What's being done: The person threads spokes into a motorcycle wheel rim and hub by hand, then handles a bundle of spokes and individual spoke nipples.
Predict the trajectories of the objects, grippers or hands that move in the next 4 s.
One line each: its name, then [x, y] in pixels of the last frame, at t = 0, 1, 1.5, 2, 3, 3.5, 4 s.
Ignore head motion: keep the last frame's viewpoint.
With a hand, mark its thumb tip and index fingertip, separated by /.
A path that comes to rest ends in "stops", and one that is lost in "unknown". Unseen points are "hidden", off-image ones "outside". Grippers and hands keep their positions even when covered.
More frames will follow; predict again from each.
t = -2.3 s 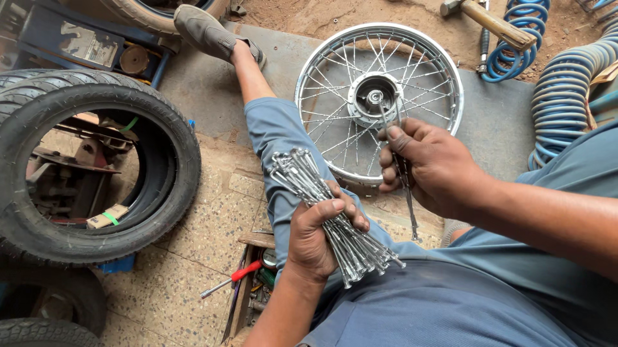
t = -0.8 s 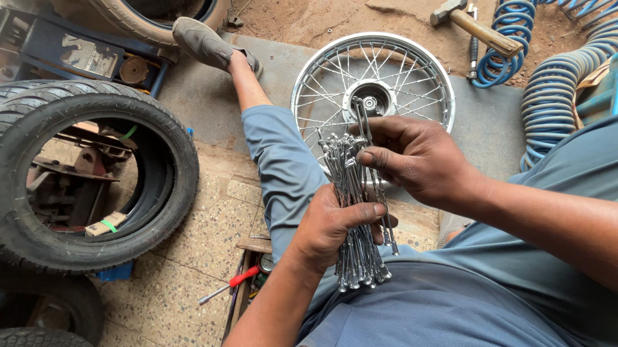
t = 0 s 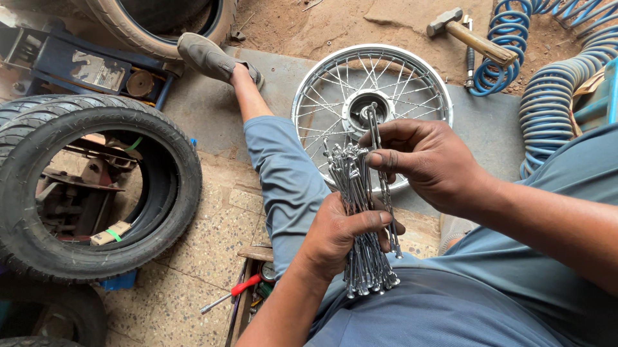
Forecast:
bundle of steel spokes: [359, 220] [358, 218] [359, 214] [385, 159] [396, 156] [406, 153] [406, 153]
single steel spoke: [384, 178] [383, 181] [383, 179] [455, 122] [463, 104] [506, 88] [498, 86]
single steel spoke: [380, 179] [379, 182] [379, 180] [451, 120] [458, 105] [437, 113] [436, 109]
left hand: [386, 216]/[385, 211] [384, 217]/[384, 213] [387, 214]/[392, 198] [401, 165]/[396, 161] [449, 148]/[464, 154] [435, 158]/[443, 153] [440, 154]/[447, 151]
right hand: [375, 156]/[362, 143] [373, 162]/[360, 145] [374, 161]/[363, 145] [454, 107]/[447, 92] [453, 95]/[455, 81] [505, 66]/[514, 49] [500, 86]/[496, 67]

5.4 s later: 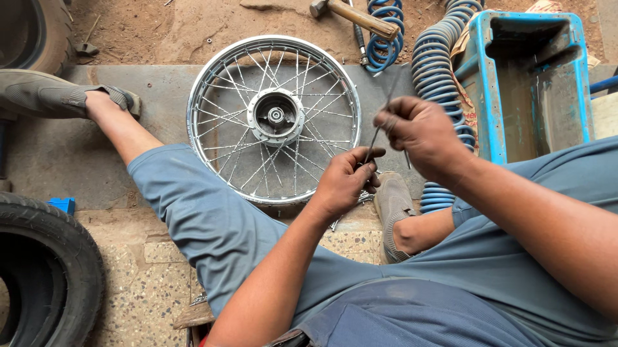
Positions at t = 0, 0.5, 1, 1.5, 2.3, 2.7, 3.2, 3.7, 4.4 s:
single steel spoke: [401, 135] [418, 110] [415, 108] [417, 105] [420, 136] [423, 132] [420, 135] [425, 130] [429, 126]
single steel spoke: [381, 120] [399, 107] [398, 113] [399, 111] [401, 106] [399, 102] [399, 102] [399, 101] [407, 97]
left hand: [373, 166]/[385, 154] [377, 160]/[379, 162] [382, 169]/[384, 178] [384, 171]/[391, 176] [383, 170]/[387, 178] [378, 169]/[383, 172] [374, 166]/[379, 168] [372, 164]/[375, 168] [372, 158]/[375, 155]
right hand: [376, 118]/[377, 121] [401, 96]/[403, 101] [403, 100]/[399, 101] [404, 97]/[400, 95] [400, 106]/[393, 103] [398, 105]/[396, 101] [396, 109]/[387, 104] [393, 113]/[385, 100] [395, 108]/[390, 99]

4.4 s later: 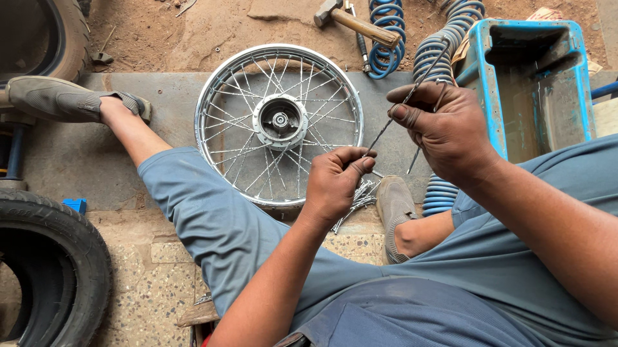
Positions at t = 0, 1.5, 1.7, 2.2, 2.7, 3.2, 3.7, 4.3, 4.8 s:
single steel spoke: [428, 128] [436, 113] [438, 112] [433, 116] [433, 115] [429, 120] [429, 120] [396, 140] [391, 126]
single steel spoke: [407, 99] [407, 94] [409, 94] [408, 96] [407, 96] [402, 95] [403, 95] [387, 108] [353, 108]
left hand: [372, 160]/[375, 157] [378, 162]/[374, 168] [377, 163]/[374, 168] [375, 165]/[373, 168] [375, 166]/[372, 167] [374, 165]/[371, 168] [370, 166]/[369, 169] [384, 164]/[382, 164] [359, 153]/[360, 158]
right hand: [394, 111]/[390, 101] [412, 81]/[415, 77] [415, 77]/[415, 76] [415, 78]/[403, 74] [415, 81]/[406, 68] [398, 94]/[391, 81] [404, 92]/[397, 76] [390, 103]/[379, 109] [393, 92]/[372, 89]

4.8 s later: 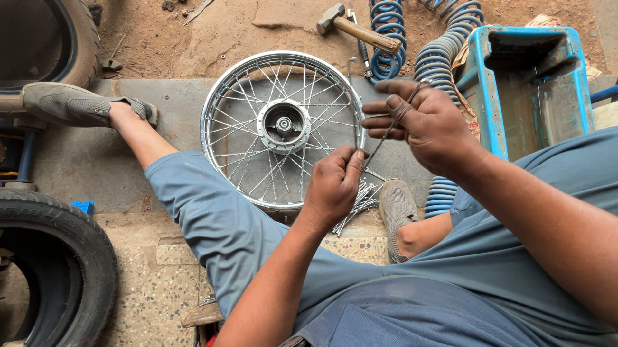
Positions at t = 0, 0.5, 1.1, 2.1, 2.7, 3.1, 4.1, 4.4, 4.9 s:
single steel spoke: [391, 127] [395, 142] [391, 140] [381, 137] stops
single steel spoke: [354, 111] [387, 142] [388, 140] [378, 137] stops
left hand: [360, 154]/[361, 160] [392, 172]/[391, 183] [392, 172]/[397, 188] [381, 165]/[391, 177] [381, 165]/[388, 175] [384, 166]/[385, 178] [377, 160]/[389, 176] [367, 148]/[393, 173] [367, 147]/[395, 174]
right hand: [393, 94]/[372, 91] [389, 105]/[376, 104] [390, 107]/[383, 95] [385, 114]/[376, 105] stops

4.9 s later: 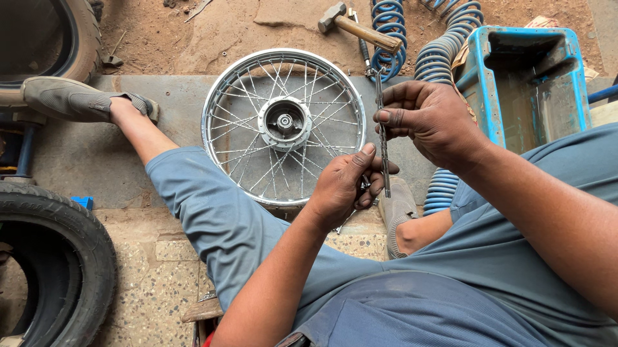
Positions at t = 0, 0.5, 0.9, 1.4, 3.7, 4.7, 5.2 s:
bundle of steel spokes: [348, 218] [348, 218] [348, 218] [348, 218] [348, 218] [339, 197] [347, 198]
single steel spoke: [384, 135] [384, 135] [384, 135] hidden [173, 266] [173, 280] [173, 280]
single steel spoke: [381, 135] [381, 135] [381, 135] hidden [170, 266] [170, 280] [170, 280]
left hand: [368, 144]/[395, 171] [369, 144]/[395, 171] [369, 145]/[393, 172] [370, 147]/[392, 173] [180, 284]/[173, 289] [158, 293]/[157, 299] [155, 293]/[156, 298]

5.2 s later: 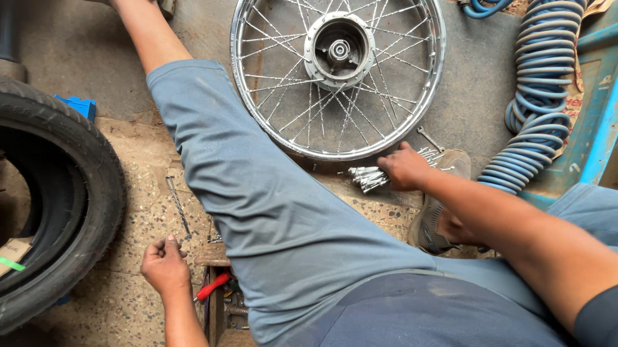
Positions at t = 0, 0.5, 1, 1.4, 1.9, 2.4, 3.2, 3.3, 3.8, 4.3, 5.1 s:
bundle of steel spokes: [394, 169] [527, 166] outside outside outside outside outside outside outside outside outside
left hand: [171, 236]/[172, 241] [186, 216]/[190, 216] [534, 231]/[605, 233] [491, 222]/[534, 219] [509, 240]/[560, 257] [471, 227]/[522, 228] [496, 235]/[524, 254] [495, 235]/[540, 236] [508, 249]/[585, 267] [483, 231]/[528, 240] [482, 240]/[567, 266]
right hand: [391, 178]/[389, 169] [498, 187]/[490, 171] outside outside outside outside [590, 330]/[615, 258] [595, 321]/outside outside outside outside

